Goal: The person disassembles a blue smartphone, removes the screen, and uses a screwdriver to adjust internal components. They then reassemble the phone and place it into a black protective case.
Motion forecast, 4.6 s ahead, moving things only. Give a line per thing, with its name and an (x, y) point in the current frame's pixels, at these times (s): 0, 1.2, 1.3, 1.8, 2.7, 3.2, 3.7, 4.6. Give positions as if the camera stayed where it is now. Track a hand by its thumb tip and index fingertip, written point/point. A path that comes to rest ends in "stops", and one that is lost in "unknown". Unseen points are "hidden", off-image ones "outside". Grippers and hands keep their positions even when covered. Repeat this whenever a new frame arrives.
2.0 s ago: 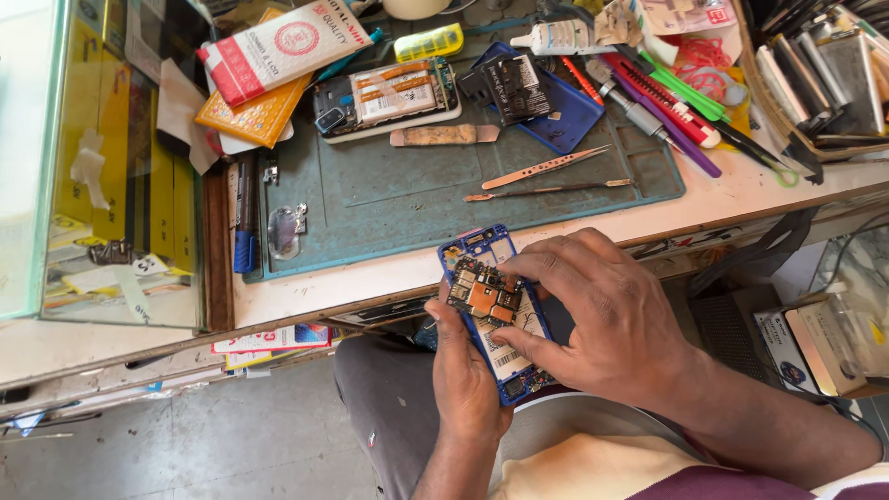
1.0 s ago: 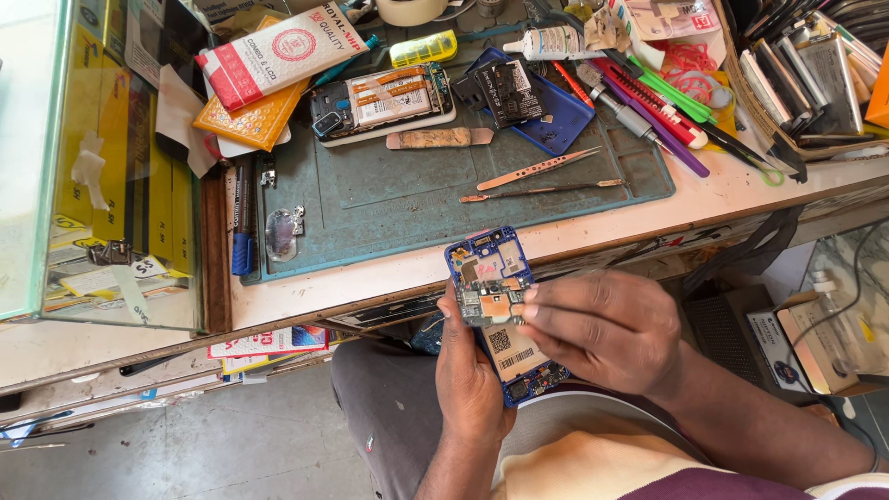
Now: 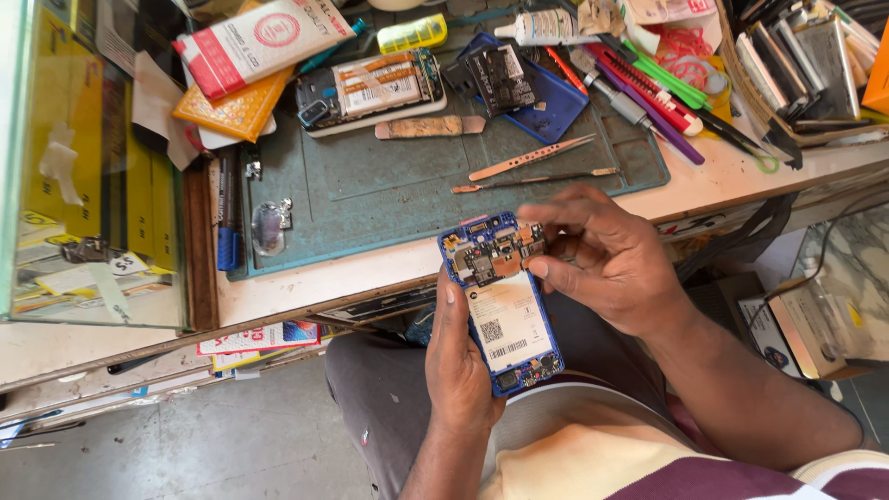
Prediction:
opened blue smartphone body: (501, 306) (505, 310) (506, 312) (510, 314) (513, 322) (515, 319) (522, 324) (524, 326)
phone circuit board with copper shields: (499, 256) (529, 247) (521, 267) (520, 307) (527, 326) (531, 264) (517, 275) (528, 285)
left hand: (444, 293)/(470, 248) (465, 294)/(484, 250) (459, 297)/(482, 255) (459, 301)/(484, 261) (479, 303)/(484, 266) (483, 304)/(491, 262) (492, 311)/(497, 266) (499, 317)/(501, 268)
right hand: (541, 273)/(534, 220) (543, 262)/(529, 226) (545, 275)/(522, 243) (541, 305)/(521, 296) (550, 318)/(531, 310) (550, 268)/(538, 248) (537, 280)/(528, 250) (541, 301)/(539, 272)

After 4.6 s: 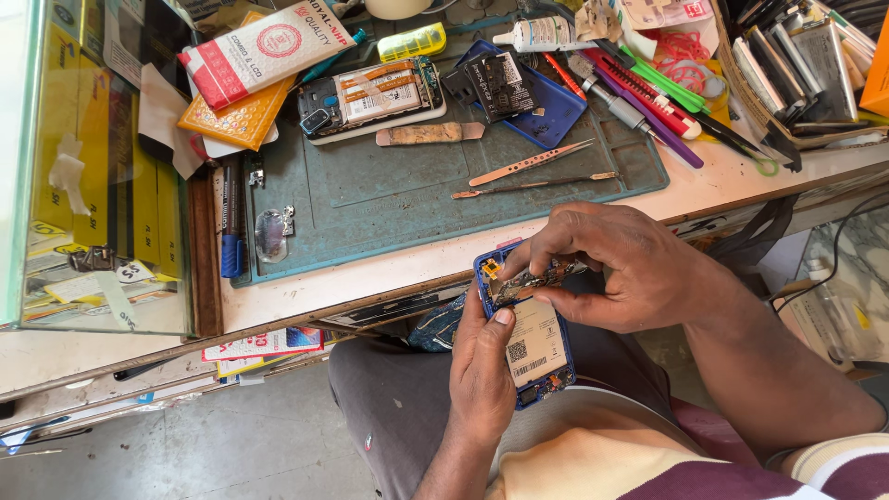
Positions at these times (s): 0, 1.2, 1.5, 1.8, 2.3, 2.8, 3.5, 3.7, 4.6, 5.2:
opened blue smartphone body: (526, 324) (534, 332) (533, 333) (536, 340) (536, 339) (537, 338) (532, 346) (532, 345) (524, 381) (536, 388)
phone circuit board with copper shields: (531, 282) (524, 298) (519, 300) (517, 302) (528, 295) (536, 300) (530, 323) (531, 329) (525, 385) (537, 391)
left hand: (501, 315)/(504, 265) (508, 319)/(511, 275) (508, 320)/(512, 275) (508, 323)/(513, 275) (510, 321)/(519, 278) (510, 325)/(522, 279) (497, 338)/(508, 289) (490, 335)/(505, 288) (485, 350)/(517, 321) (501, 349)/(536, 324)
right hand: (543, 298)/(542, 268) (539, 309)/(529, 277) (534, 307)/(523, 284) (529, 312)/(523, 285) (531, 314)/(519, 278) (544, 322)/(534, 279) (544, 335)/(539, 310) (546, 340)/(537, 316) (556, 405)/(533, 350) (520, 315)/(511, 302)

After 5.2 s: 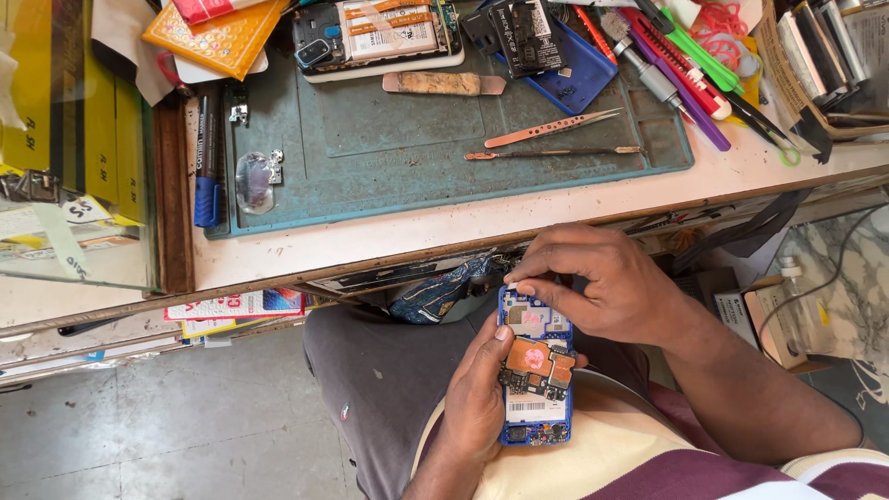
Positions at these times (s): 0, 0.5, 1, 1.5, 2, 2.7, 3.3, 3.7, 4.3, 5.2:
opened blue smartphone body: (535, 365) (538, 365) (526, 356) (523, 365) (533, 380) (538, 384) (541, 380) stops
phone circuit board with copper shields: (536, 368) (539, 369) (527, 358) (526, 368) (532, 383) (534, 388) (535, 381) (538, 380) stops
thin metal pry tool: (553, 153) (553, 153) (553, 153) (553, 153) (553, 153) (553, 153) (555, 144) (656, 208) (609, 248) (613, 246)
left hand: (502, 324)/(536, 299) (506, 325)/(537, 297) (485, 319)/(519, 291) (478, 335)/(506, 304) (489, 328)/(499, 287) (489, 315)/(512, 301) (489, 309)/(511, 294) (494, 308)/(515, 293) (496, 308)/(505, 306) (503, 309)/(511, 309)
right hand: (527, 289)/(519, 275) (531, 290)/(529, 270) (562, 297)/(552, 257) (559, 327)/(539, 286) (562, 344)/(544, 306) (618, 234)/(617, 209) (607, 153)/(609, 139) (581, 267)/(587, 249) (543, 290)/(542, 277) (548, 289)/(547, 276)

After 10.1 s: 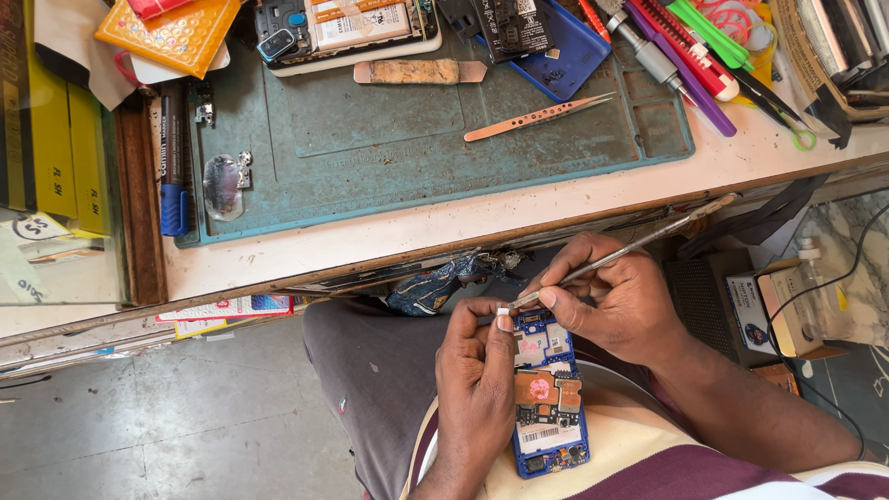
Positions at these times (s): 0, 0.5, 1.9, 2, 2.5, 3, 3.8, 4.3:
thin metal pry tool: (622, 251) (624, 257) (631, 265) (633, 266) (634, 286) (627, 275) stops
right hand: (550, 298)/(551, 284) (547, 305)/(547, 291) (548, 303)/(555, 288) (548, 305)/(555, 290) (543, 314)/(552, 299) (545, 309)/(552, 296) (542, 312)/(550, 300) (545, 317)/(548, 301)

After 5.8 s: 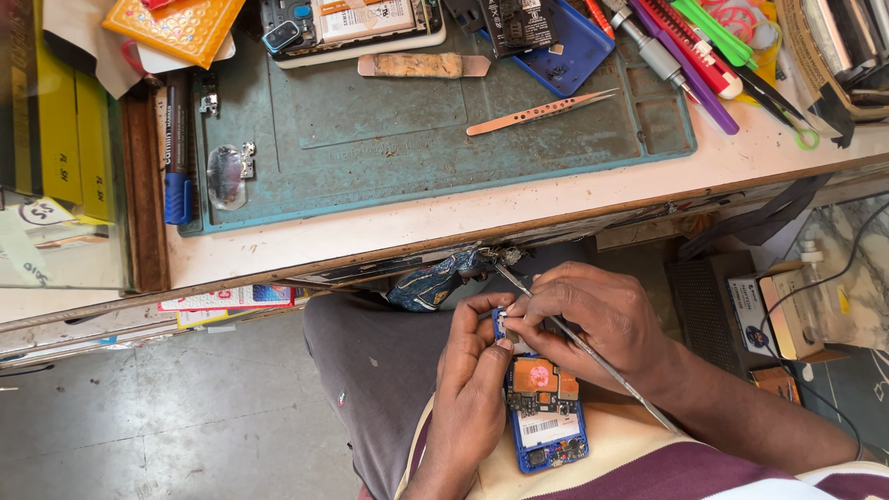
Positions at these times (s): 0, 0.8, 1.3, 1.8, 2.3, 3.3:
thin metal pry tool: (586, 347) (638, 313) (608, 342) (600, 339) (593, 351) (583, 365)
left hand: (501, 341)/(508, 302) (504, 338)/(512, 294) (489, 320)/(521, 302) (493, 318)/(519, 303) (488, 322)/(517, 304) (491, 325)/(521, 304)
right hand: (510, 328)/(526, 313) (567, 293)/(581, 283) (539, 338)/(549, 323) (527, 343)/(542, 323) (520, 347)/(537, 330) (526, 349)/(529, 330)

